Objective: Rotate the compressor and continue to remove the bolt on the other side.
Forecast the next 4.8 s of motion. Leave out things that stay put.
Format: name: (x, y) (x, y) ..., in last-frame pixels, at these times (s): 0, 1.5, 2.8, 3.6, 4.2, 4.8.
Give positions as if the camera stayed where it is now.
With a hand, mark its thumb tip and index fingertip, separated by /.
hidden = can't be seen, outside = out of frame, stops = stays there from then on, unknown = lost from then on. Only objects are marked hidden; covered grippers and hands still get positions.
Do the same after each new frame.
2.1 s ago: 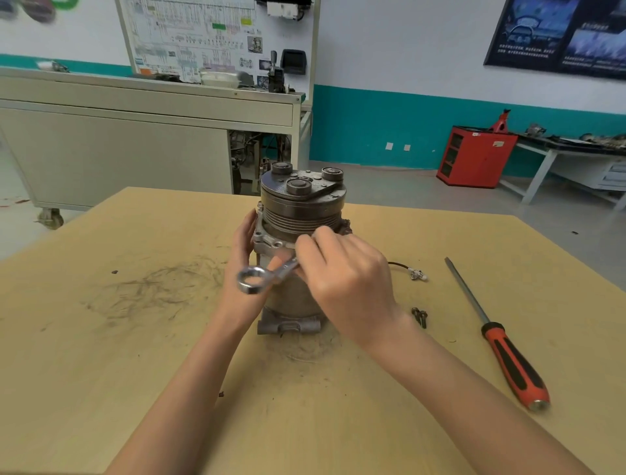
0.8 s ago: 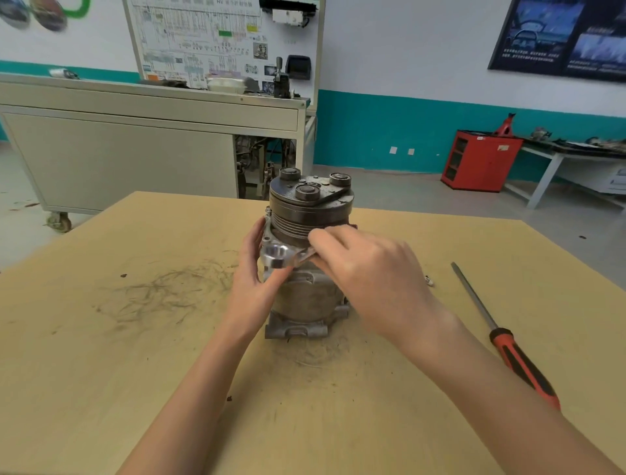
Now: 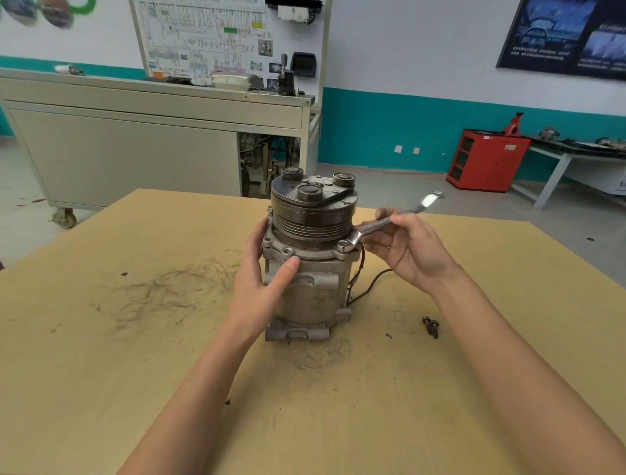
silver offset ring wrench: (390, 219) (410, 230) (319, 282) (423, 186) (305, 270) (308, 259)
left hand: (294, 258)/(269, 216) (284, 252)/(267, 217) stops
right hand: (387, 217)/(376, 216) (402, 226)/(389, 230) (304, 253)/(329, 260) (410, 176)/(387, 197) (307, 254)/(322, 253) (304, 246)/(325, 251)

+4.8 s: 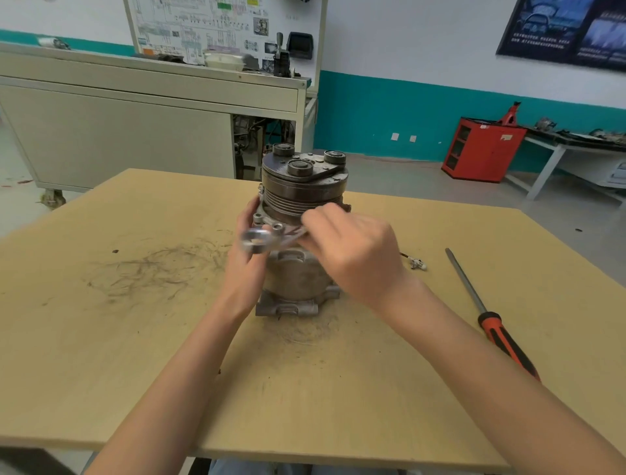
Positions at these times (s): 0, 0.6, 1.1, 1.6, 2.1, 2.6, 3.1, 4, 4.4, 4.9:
silver offset ring wrench: (296, 233) (385, 202) (376, 177) (331, 245) (377, 192) (385, 195) (312, 217) (413, 189) (348, 212) (351, 208)
left hand: (271, 225)/(259, 195) (267, 223)/(259, 193) (267, 222)/(259, 193) (268, 223)/(260, 196) (268, 224)/(259, 196) (269, 225)/(259, 196) (271, 223)/(262, 196) (279, 227)/(260, 193) (289, 232)/(260, 193) (288, 234)/(261, 193)
right hand: (292, 219)/(313, 226) (382, 197)/(378, 195) (349, 180)/(346, 188) (320, 222)/(322, 224) (373, 185)/(364, 191) (350, 185)/(350, 188) (305, 211)/(322, 218) (411, 180)/(400, 185) (324, 223)/(336, 224) (325, 219)/(330, 221)

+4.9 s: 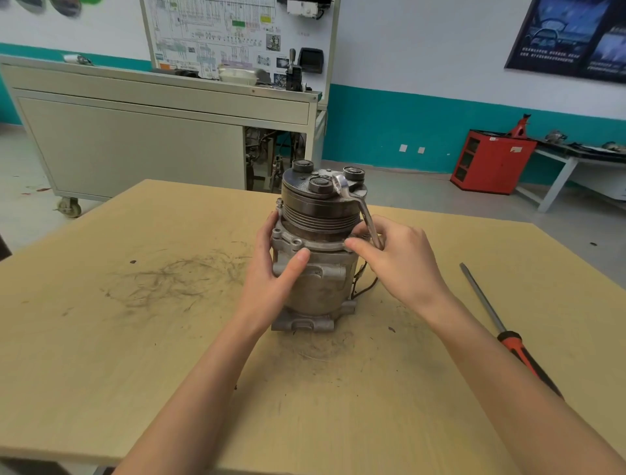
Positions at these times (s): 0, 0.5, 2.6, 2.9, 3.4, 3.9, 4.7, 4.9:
silver offset ring wrench: (370, 224) (413, 188) (317, 269) (438, 239) (440, 185) (323, 272) (438, 238) (406, 214)
right hand: (343, 235)/(349, 237) (398, 191)/(375, 207) (326, 245)/(330, 244) (409, 228)/(393, 225) (426, 180)/(410, 190) (333, 244)/(341, 252) (408, 229)/(393, 229) (400, 210)/(395, 209)

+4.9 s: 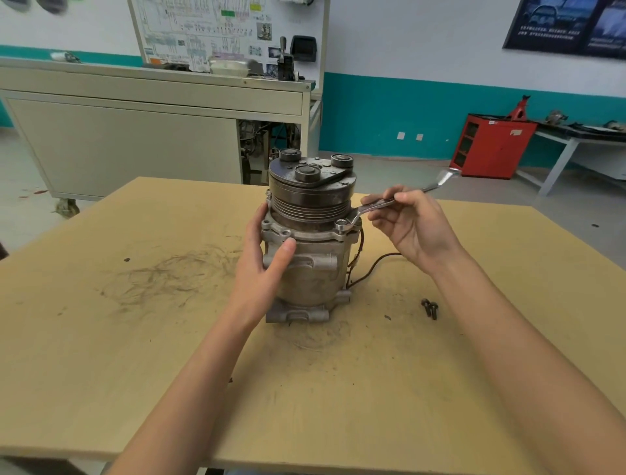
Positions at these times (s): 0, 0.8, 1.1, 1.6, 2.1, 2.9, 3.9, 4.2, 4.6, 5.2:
silver offset ring wrench: (397, 200) (297, 226) (365, 264) (399, 181) (317, 203) (388, 196) (282, 243) (417, 240) (385, 204) (308, 212)
right hand: (392, 196)/(385, 195) (314, 222)/(325, 230) (335, 238)/(334, 238) (393, 168)/(379, 184) (312, 208)/(331, 212) (383, 189)/(375, 195) (308, 221)/(312, 239) (375, 212)/(354, 228) (379, 193)/(373, 196) (310, 213)/(329, 219)

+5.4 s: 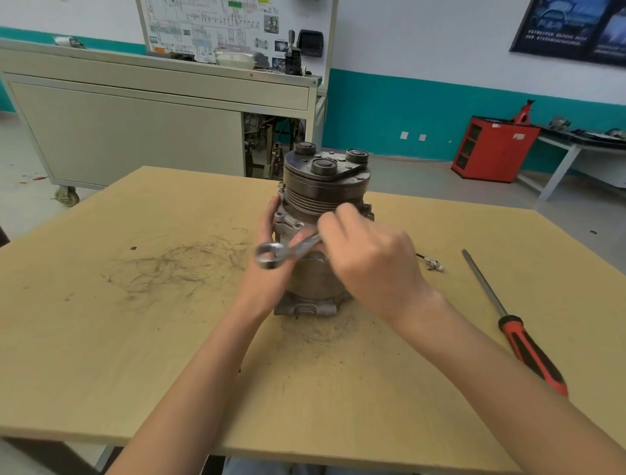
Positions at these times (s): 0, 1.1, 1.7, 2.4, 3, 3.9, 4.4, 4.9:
silver offset ring wrench: (308, 243) (347, 186) (412, 232) (451, 167) (387, 193) (357, 161) (289, 226) (445, 230)
right hand: (328, 215)/(335, 232) (327, 192)/(352, 196) (366, 210)/(357, 222) (414, 163)/(406, 173) (349, 201)/(360, 209) (355, 168)/(358, 172) (299, 209)/(319, 221) (413, 218)/(395, 215)

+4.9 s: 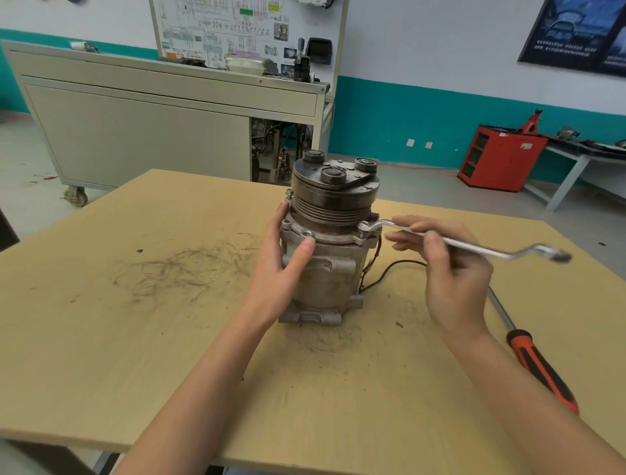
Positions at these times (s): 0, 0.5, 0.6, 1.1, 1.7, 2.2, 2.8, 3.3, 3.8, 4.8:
silver offset ring wrench: (455, 243) (416, 192) (453, 173) (354, 207) (389, 275) (401, 194) (357, 185) (316, 241) (436, 202) (456, 222)
right hand: (422, 229)/(404, 226) (417, 183)/(405, 187) (450, 163)/(428, 175) (347, 212)/(362, 215) (359, 238)/(361, 233) (398, 186)/(392, 187) (350, 196)/(362, 198) (342, 218)/(345, 230) (427, 199)/(422, 199) (437, 212)/(417, 214)

